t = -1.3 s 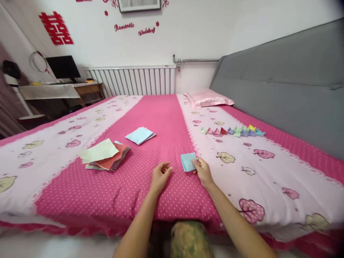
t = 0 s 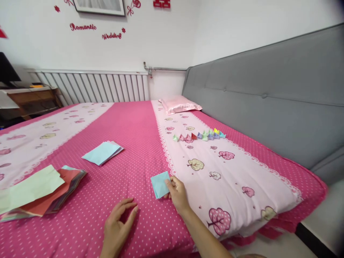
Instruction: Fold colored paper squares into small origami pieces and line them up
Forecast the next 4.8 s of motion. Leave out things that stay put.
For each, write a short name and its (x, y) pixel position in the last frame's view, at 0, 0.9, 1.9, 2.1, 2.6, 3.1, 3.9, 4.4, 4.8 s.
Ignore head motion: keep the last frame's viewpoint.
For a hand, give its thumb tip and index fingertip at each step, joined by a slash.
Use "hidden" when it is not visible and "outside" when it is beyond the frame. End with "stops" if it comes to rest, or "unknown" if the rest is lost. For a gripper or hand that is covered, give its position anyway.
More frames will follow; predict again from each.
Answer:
left hand: (136, 208)/(136, 205) (133, 211)/(136, 211) (90, 220)/(92, 211) (91, 219)/(92, 212) (89, 220)/(91, 214) (89, 221)/(92, 214) (92, 220)/(93, 213) (93, 217)/(93, 211) (93, 218)/(94, 212)
right hand: (167, 179)/(165, 183) (165, 182)/(167, 188) (164, 183)/(165, 188) (164, 183)/(166, 189) (163, 186)/(167, 193) (164, 186)/(169, 194) (167, 184)/(170, 187) (169, 183)/(170, 185) (168, 186)/(170, 186)

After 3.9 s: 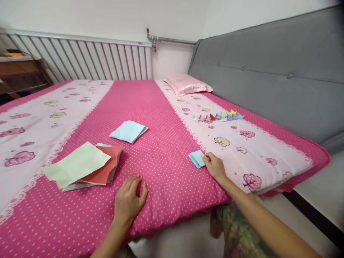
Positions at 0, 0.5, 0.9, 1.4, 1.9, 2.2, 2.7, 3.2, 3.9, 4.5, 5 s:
light blue folded origami paper: (197, 159) (197, 157) (197, 159) (190, 148) (182, 129) (184, 134) (182, 132) stops
left hand: (144, 186)/(143, 180) (144, 183)/(143, 178) (145, 184)/(143, 179) (173, 145)/(171, 141) (179, 125)/(179, 131) (180, 130)/(182, 137) (179, 128)/(182, 133) (177, 129)/(179, 131) (175, 128)/(178, 133) (175, 127)/(181, 131) (180, 129)/(181, 131)
right hand: (203, 155)/(203, 158) (205, 154)/(203, 157) (203, 157)/(203, 157) (196, 144)/(194, 146) (183, 119)/(181, 120) (182, 124)/(181, 126) (184, 127)/(183, 126) (186, 134)/(181, 130) (186, 133)/(182, 132) (180, 131)/(183, 132) (182, 127)/(184, 124)

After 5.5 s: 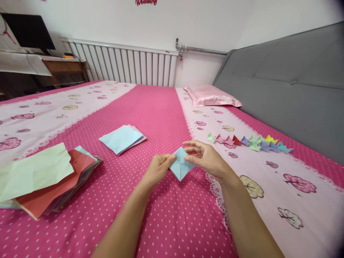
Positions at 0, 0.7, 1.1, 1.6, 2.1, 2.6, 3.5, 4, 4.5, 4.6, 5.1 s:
light blue folded origami paper: (181, 164) (179, 153) (174, 151) (178, 156) (179, 158) (176, 162) (179, 162) (180, 162) (179, 162) (180, 165) (183, 176)
left hand: (179, 156)/(180, 167) (184, 161)/(180, 156) (182, 158)/(179, 154) (173, 163)/(175, 165) (163, 146)/(177, 153) (173, 155)/(176, 155) (174, 155)/(180, 157) (179, 157)/(185, 158) (179, 156)/(182, 161) (180, 158)/(184, 163) (183, 163)/(186, 173)
right hand: (185, 158)/(182, 145) (186, 145)/(187, 144) (182, 146)/(184, 145) (183, 156)/(180, 153) (187, 156)/(186, 156) (194, 166)/(179, 153) (178, 158)/(181, 158) (180, 156)/(182, 151) (186, 151)/(181, 145) (183, 155)/(181, 144) (176, 155)/(180, 162)

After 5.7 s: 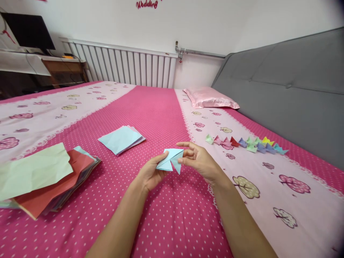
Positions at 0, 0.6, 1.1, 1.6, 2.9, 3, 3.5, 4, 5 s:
light blue folded origami paper: (171, 160) (171, 164) (174, 148) (165, 149) (171, 150) (172, 150) (177, 153) (179, 158) (178, 156)
left hand: (169, 153)/(173, 153) (172, 162)/(172, 161) (171, 157)/(178, 152) (177, 154)/(177, 153) (183, 160)/(182, 157) (184, 161)/(184, 158) (176, 155)/(174, 158) (177, 156)/(172, 157) (173, 153)/(171, 154)
right hand: (179, 160)/(178, 145) (178, 162)/(174, 158) (184, 150)/(183, 150) (176, 155)/(176, 152) (179, 156)/(184, 151) (177, 155)/(185, 154) (180, 155)/(178, 150) (181, 155)/(178, 153) (186, 152)/(184, 151)

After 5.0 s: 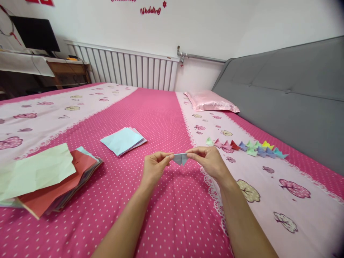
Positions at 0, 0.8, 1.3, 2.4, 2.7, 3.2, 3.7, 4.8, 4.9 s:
light blue folded origami paper: (180, 158) (178, 155) (176, 153) (179, 152) (179, 153) (175, 155) (178, 156) (173, 158) (173, 157)
left hand: (175, 155)/(173, 156) (174, 157)/(177, 155) (175, 158)/(180, 151) (177, 159)/(177, 149) (177, 162)/(177, 147) (173, 163)/(179, 154) (174, 164)/(174, 149) (171, 156)/(171, 146) (170, 156)/(171, 146)
right hand: (188, 154)/(185, 153) (182, 150)/(187, 141) (180, 150)/(183, 149) (180, 149)/(180, 147) (178, 155)/(178, 145) (177, 157)/(171, 148) (178, 159)/(172, 150) (181, 158)/(171, 149) (182, 157)/(170, 149)

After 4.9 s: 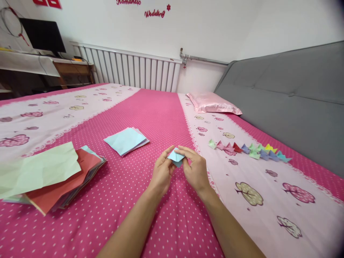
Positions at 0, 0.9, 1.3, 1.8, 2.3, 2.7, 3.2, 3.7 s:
light blue folded origami paper: (176, 158) (181, 162) (183, 162) (185, 168) (181, 218) (179, 219) (177, 213) (177, 213)
left hand: (174, 156)/(174, 146) (181, 158)/(179, 146) (190, 168)/(183, 152) (183, 184)/(173, 165) outside/(108, 238) outside/(102, 230) outside/(100, 232) outside/(93, 248)
right hand: (185, 158)/(173, 150) (180, 155)/(179, 150) (183, 152)/(183, 157) (187, 160)/(186, 163) (184, 210)/(185, 200) (178, 214)/(180, 216) (181, 242)/(172, 219) (179, 246)/(171, 221)

